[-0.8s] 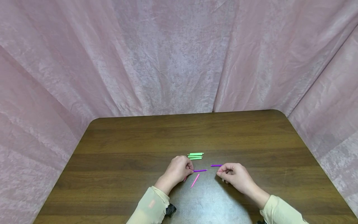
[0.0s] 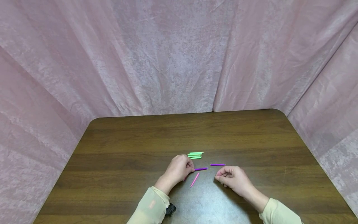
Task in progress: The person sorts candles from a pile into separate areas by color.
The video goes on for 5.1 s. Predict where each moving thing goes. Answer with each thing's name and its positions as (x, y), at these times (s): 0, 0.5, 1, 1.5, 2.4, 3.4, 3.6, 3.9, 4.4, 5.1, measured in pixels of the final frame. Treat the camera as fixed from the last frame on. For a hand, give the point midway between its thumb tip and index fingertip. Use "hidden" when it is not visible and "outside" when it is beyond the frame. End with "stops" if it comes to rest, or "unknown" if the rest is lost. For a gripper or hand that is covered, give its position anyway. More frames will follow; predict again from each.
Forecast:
purple candle: (201, 169) (204, 170) (209, 169) (214, 168) stops
left hand: (192, 169) (196, 169) (201, 168) (206, 167) (208, 167) (208, 167) (208, 167) (207, 167) (207, 167) (203, 170)
right hand: (214, 177) (212, 181) (210, 183) stops

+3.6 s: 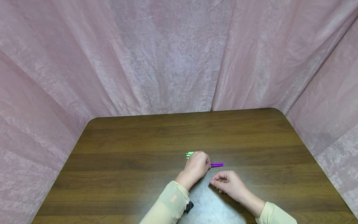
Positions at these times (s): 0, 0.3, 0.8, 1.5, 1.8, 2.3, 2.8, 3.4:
left hand: (207, 167) (206, 166) (206, 167) (202, 169) (199, 171) (195, 174) (191, 177) (189, 182)
right hand: (209, 182) (209, 182) (209, 182) (207, 180) (206, 179) (204, 178) (200, 176) (196, 174)

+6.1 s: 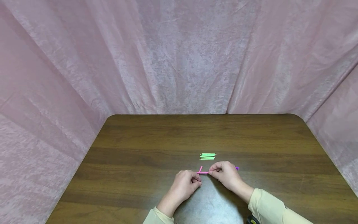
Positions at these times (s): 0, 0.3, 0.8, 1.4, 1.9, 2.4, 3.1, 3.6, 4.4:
pink candle: (203, 172) (200, 170) (194, 167) (189, 164) (188, 164) (188, 164) (195, 166) stops
right hand: (208, 172) (205, 169) (199, 167) (195, 165) (194, 165) (193, 165) (197, 167) (202, 171) (207, 176)

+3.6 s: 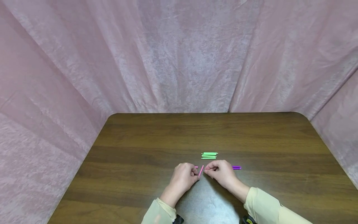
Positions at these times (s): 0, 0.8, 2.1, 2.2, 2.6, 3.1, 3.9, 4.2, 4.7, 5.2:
pink candle: (201, 172) (202, 171) (204, 173) (204, 172) (203, 173) (200, 173) (193, 170) stops
left hand: (197, 176) (197, 178) (195, 174) (195, 174) (195, 174) (192, 173) (185, 170) (184, 169) stops
right hand: (203, 170) (208, 175) (213, 178) (213, 178) (214, 179) (214, 179) (217, 179) stops

